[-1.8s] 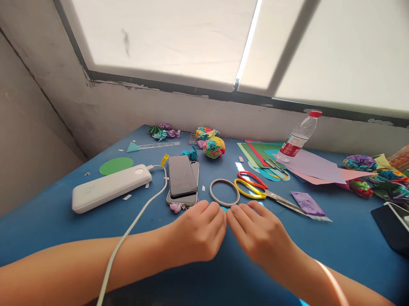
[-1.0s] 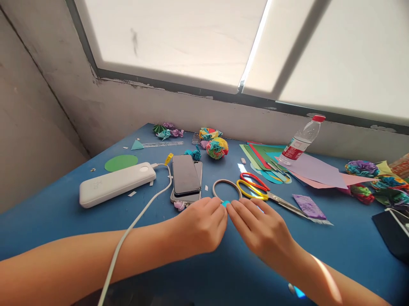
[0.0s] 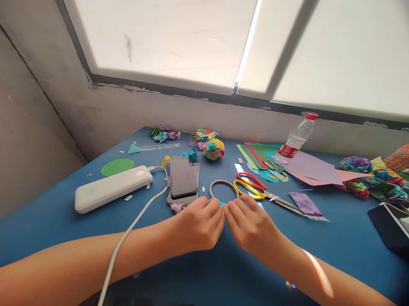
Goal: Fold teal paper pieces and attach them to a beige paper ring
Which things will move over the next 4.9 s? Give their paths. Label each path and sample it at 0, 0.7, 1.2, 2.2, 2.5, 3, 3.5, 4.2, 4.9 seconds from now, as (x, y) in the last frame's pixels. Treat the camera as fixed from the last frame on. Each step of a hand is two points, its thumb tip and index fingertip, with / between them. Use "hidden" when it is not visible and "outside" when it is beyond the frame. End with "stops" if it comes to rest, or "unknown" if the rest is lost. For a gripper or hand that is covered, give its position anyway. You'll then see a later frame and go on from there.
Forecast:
folded teal paper piece: (223, 205) hidden hidden hidden hidden (231, 224) (236, 221) (228, 208) (221, 198)
thin white wire: hidden hidden hidden (227, 176) (228, 178) (228, 178) (240, 204) hidden hidden
left hand: (221, 216)/(214, 219) (219, 212)/(212, 219) (227, 216)/(233, 211) (239, 230)/(239, 239) (238, 228)/(236, 241) (231, 222)/(241, 223) (227, 226)/(226, 213) (227, 203)/(218, 225) (215, 199)/(214, 203)
right hand: (229, 211)/(228, 218) (234, 211)/(223, 214) (249, 217)/(227, 188) (243, 227)/(229, 200) (242, 227)/(232, 204) (242, 221)/(235, 200) (247, 200)/(235, 197) (240, 204)/(230, 204) (252, 184)/(243, 186)

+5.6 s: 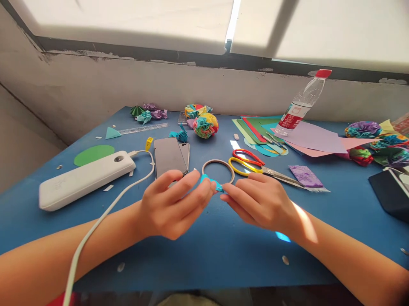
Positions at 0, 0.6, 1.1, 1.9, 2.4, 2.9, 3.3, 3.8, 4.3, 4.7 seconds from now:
folded teal paper piece: (212, 183) (216, 189) (217, 191) (215, 187) (216, 190) (220, 195) (217, 197) (213, 201) stops
thin white wire: hidden hidden (331, 173) (285, 169) (274, 175) (287, 195) (287, 195) hidden hidden hidden
left hand: (207, 194)/(212, 198) (212, 196)/(212, 196) (217, 197)/(215, 200) (214, 199)/(217, 197) (212, 201)/(216, 197) (216, 206)/(216, 205) (215, 204)/(219, 202) (211, 202)/(214, 204) (212, 193)/(217, 196) (211, 192)/(214, 193)
right hand: (225, 198)/(225, 193) (233, 202)/(225, 196) (234, 206)/(227, 195) (239, 208)/(226, 195) (229, 196)/(225, 199) (231, 200)/(232, 212) (231, 201)/(230, 211) (231, 201)/(226, 209) (223, 200)/(218, 201) (222, 192)/(222, 194)

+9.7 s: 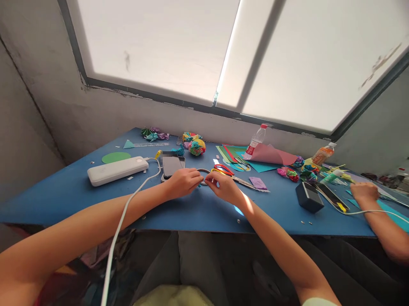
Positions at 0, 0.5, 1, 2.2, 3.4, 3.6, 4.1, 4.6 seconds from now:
folded teal paper piece: (200, 185) (200, 186) hidden (195, 175) hidden hidden hidden hidden
left hand: (202, 181)/(201, 183) (202, 183)/(202, 184) (201, 182)/(200, 184) (192, 170)/(196, 173) (194, 171)/(198, 173) (194, 170)/(197, 174) (197, 173)/(197, 174) (195, 177)/(195, 180)
right hand: (207, 182)/(206, 183) (207, 183)/(205, 185) (207, 183)/(206, 184) (205, 176)/(204, 169) (201, 175)/(200, 176) (203, 175)/(198, 173) (203, 174)/(199, 175) (204, 176)/(202, 181)

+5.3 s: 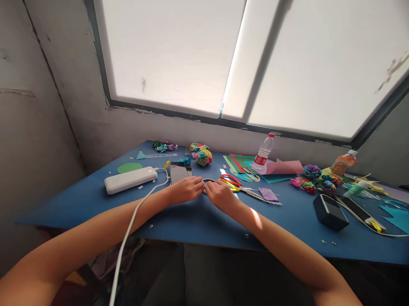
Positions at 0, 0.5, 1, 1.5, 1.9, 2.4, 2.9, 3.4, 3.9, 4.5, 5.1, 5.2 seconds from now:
left hand: (201, 189)/(198, 195) (202, 182)/(201, 185) (202, 185)/(201, 188) (202, 185)/(201, 186) (201, 187)/(200, 190) (201, 185)/(198, 189) (199, 187)/(197, 192) (199, 183)/(200, 186) stops
right hand: (210, 187)/(209, 193) (209, 186)/(208, 190) (210, 186)/(208, 191) (208, 186)/(207, 189) (205, 187)/(207, 188) (209, 186)/(207, 190) (207, 186)/(208, 191) (209, 185)/(206, 187) (209, 188)/(209, 188) (209, 186)/(205, 185) (210, 187)/(206, 188) (210, 187)/(207, 188)

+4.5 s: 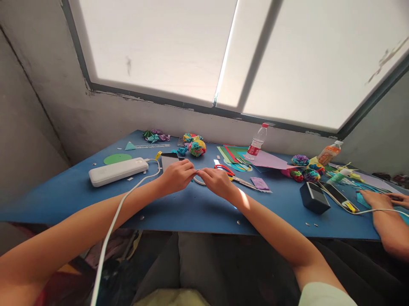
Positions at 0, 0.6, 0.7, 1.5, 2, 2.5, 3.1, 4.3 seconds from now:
left hand: (196, 173)/(195, 175) (195, 174)/(195, 176) (195, 174)/(195, 176) (195, 175)/(193, 178) (195, 176)/(193, 179) (195, 180)/(197, 181) (195, 184)/(199, 186) (196, 178)/(196, 182)
right hand: (202, 176)/(198, 175) (203, 177)/(199, 178) (203, 177)/(200, 178) (201, 177)/(202, 181) (202, 177)/(200, 179) (201, 176)/(201, 179) (199, 181)/(199, 185) (203, 177)/(200, 181)

